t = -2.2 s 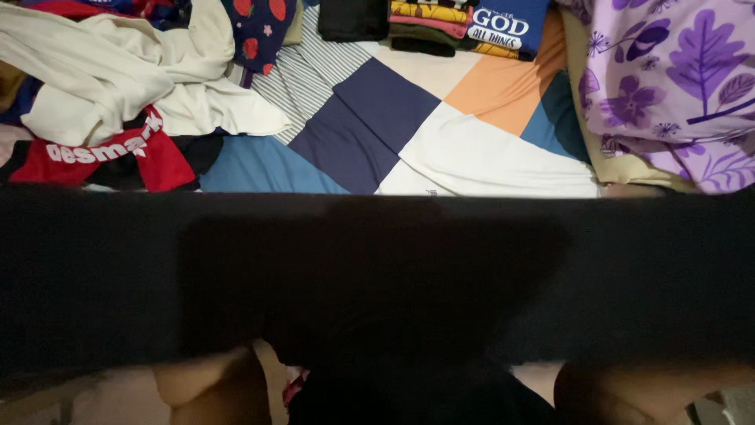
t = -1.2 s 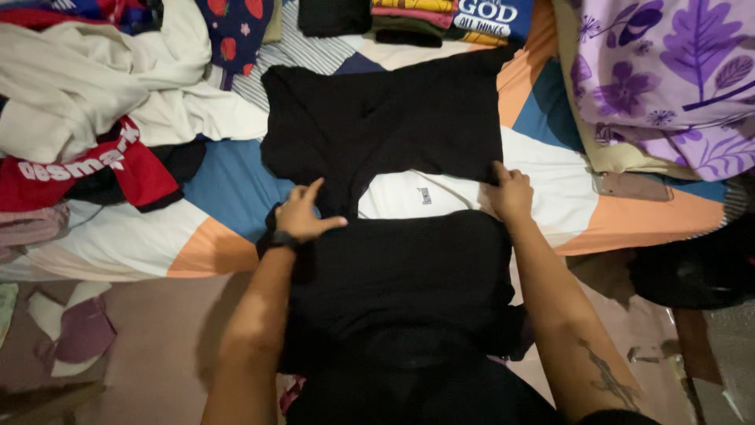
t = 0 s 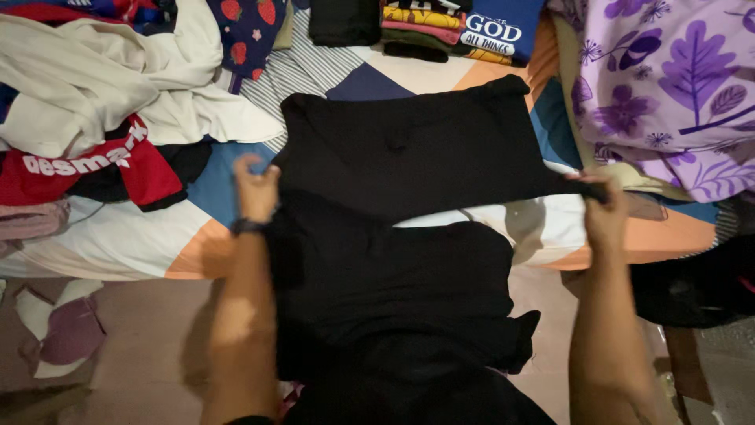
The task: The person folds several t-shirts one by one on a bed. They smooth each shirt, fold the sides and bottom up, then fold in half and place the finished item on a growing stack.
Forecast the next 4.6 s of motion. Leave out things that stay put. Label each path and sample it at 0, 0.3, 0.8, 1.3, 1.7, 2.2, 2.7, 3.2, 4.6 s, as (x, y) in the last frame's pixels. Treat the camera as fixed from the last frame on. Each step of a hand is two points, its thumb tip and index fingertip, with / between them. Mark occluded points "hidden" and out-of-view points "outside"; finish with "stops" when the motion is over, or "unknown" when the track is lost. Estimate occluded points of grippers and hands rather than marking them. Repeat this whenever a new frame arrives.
black t-shirt: (407, 153) (427, 219) (400, 212) (388, 82) (404, 76) (391, 147) (389, 144) (389, 144) (384, 154)
left hand: (275, 162)/(268, 152) (186, 245)/(205, 209) (270, 203)/(265, 216) outside (239, 65)/(205, 53) (272, 192)/(248, 178) (352, 176)/(354, 177) (379, 189)/(374, 164) (271, 195)/(268, 185)
right hand: (581, 201)/(580, 183) (680, 259)/(658, 235) (526, 214)/(513, 216) (644, 23)/(651, 12) (579, 119)/(588, 108) (526, 195)/(540, 175) (495, 156)/(496, 134) (465, 150)/(464, 139) (342, 176)/(348, 159)

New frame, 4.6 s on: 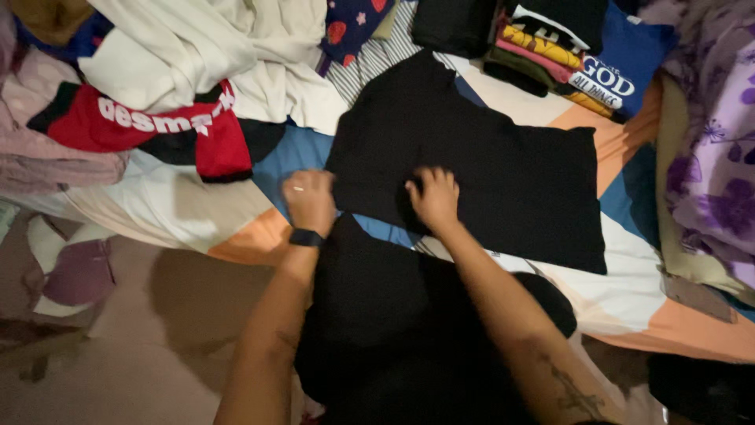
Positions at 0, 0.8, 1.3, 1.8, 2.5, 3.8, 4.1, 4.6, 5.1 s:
black t-shirt: (460, 177) (464, 176) (464, 176) (464, 176) (450, 173) (451, 205) (453, 208) (465, 212) (462, 207)
left hand: (327, 189)/(327, 178) (361, 202)/(363, 176) (354, 189)/(350, 180) (381, 198)/(376, 170) (345, 117)/(331, 107) (343, 151)/(337, 148) (335, 176)/(326, 173) (335, 143)/(327, 136) (362, 165)/(356, 155)
right hand: (406, 187)/(416, 170) (397, 137)/(407, 126) (406, 209)/(413, 201) (425, 206)/(439, 194) (535, 201)/(557, 185) (606, 221)/(606, 221) (588, 258)/(585, 248) (434, 193)/(445, 177) (434, 194)/(446, 176)

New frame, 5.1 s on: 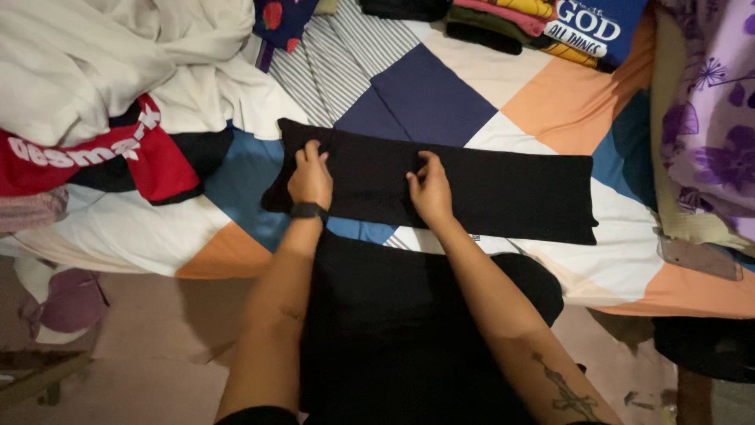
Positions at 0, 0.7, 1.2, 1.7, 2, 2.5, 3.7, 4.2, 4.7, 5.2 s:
black t-shirt: (442, 187) (422, 184) (395, 181) (380, 178) (381, 180) (378, 178) (417, 169) (417, 171) (426, 182) (414, 140)
left hand: (326, 153)/(319, 143) (327, 154)/(312, 126) (417, 146)/(433, 158) (421, 168)/(409, 146) (469, 187)/(466, 159) (431, 196)/(426, 167) (377, 157)/(369, 153) (430, 172)/(434, 147) (387, 171)/(371, 146) (390, 157)/(401, 149)
right hand: (411, 175)/(421, 154) (559, 184)/(589, 183) (517, 174)/(520, 162) (443, 192)/(468, 158) (447, 196)/(467, 160) (484, 179)/(495, 185) (427, 184)/(462, 153) (437, 175)/(448, 153) (458, 178)/(486, 168) (419, 203)/(423, 163)

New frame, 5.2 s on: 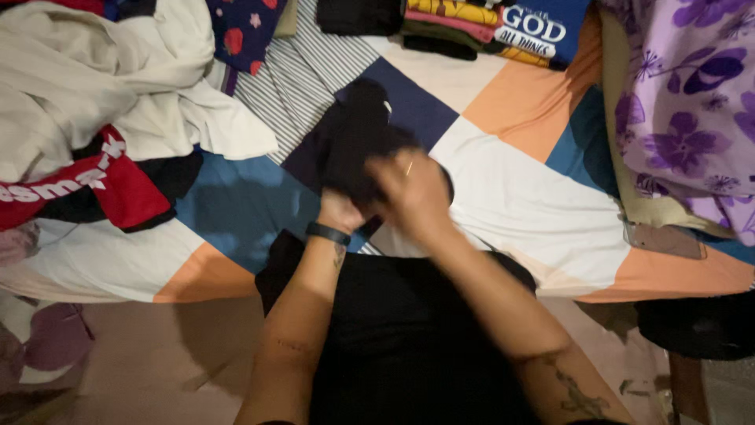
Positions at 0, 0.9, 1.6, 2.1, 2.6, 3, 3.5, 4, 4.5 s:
black t-shirt: (368, 148) (437, 91) outside outside outside stops
white long-sleeved garment: (106, 80) (106, 80) (106, 80) (106, 80) (106, 80) (106, 80) outside hidden hidden
left hand: (355, 166)/(367, 157) (393, 179)/(388, 157) (393, 176)/(390, 149) (396, 175)/(392, 148) (335, 160)/(326, 139) (152, 107)/(116, 49) outside (214, 135)/(205, 117) (184, 76)/(148, 44)
right hand: (380, 207)/(378, 168) (445, 90)/(442, 85) outside outside (384, 102)/(380, 97) (306, 213)/(310, 177) (323, 220)/(328, 184) (320, 219)/(325, 184) (317, 218)/(321, 185)

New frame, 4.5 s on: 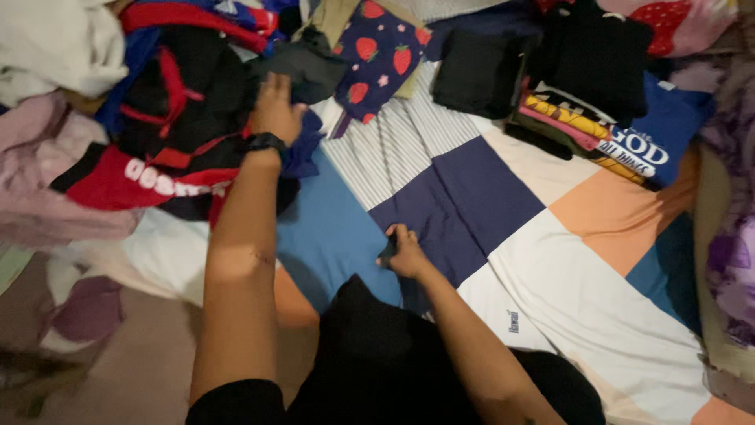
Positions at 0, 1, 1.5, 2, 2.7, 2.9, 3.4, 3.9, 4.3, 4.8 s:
dark gray garment: (304, 68) (389, 197) (501, 323) (564, 404) (494, 369) (533, 357) (545, 295) (561, 326) (546, 340) (529, 342)
left hand: (304, 108)/(285, 77) (432, 261)/(432, 257) (564, 411)/(569, 371) (557, 418)/(562, 400) outside/(575, 378) (536, 409)/(523, 323) (480, 337)/(488, 297) (534, 392)/(531, 333) (517, 347)/(520, 329) (531, 404)/(542, 386)
right hand: (379, 263)/(391, 231) (405, 276)/(421, 249) (517, 351)/(513, 338) outside/(670, 424) (528, 386)/(534, 348) (615, 380)/(580, 349) (534, 400)/(545, 337) (589, 408)/(596, 396) (648, 402)/(639, 387) (578, 367)/(587, 343)

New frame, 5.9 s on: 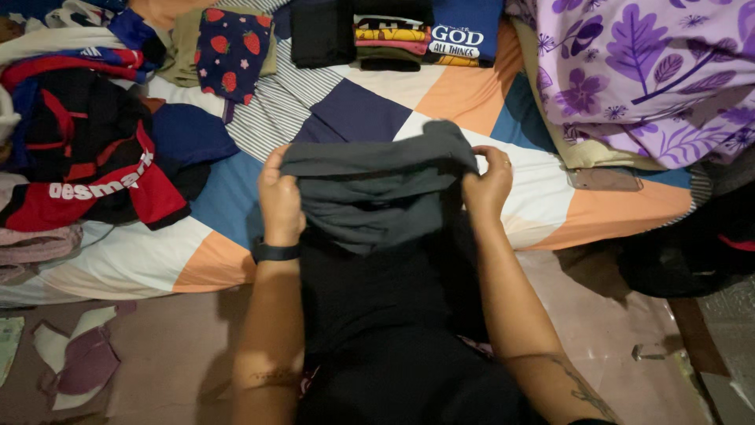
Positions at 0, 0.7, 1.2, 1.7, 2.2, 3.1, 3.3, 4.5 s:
dark gray garment: (375, 187) (416, 185) (384, 215) (378, 209) (384, 204) (374, 207) (374, 210) (381, 209)
left hand: (296, 176)/(300, 146) (360, 203)/(362, 182) (314, 161)/(333, 159) (343, 163)/(371, 167) (351, 162)/(330, 155) (311, 156)/(326, 161) (343, 160)/(355, 172) (344, 170)/(360, 168)
right hand: (473, 164)/(475, 150) (471, 139)/(464, 132) (456, 144)/(457, 149) (404, 185)/(413, 160) (423, 166)/(419, 167) (422, 168)/(426, 160) (398, 179)/(391, 169) (381, 211)/(381, 197)

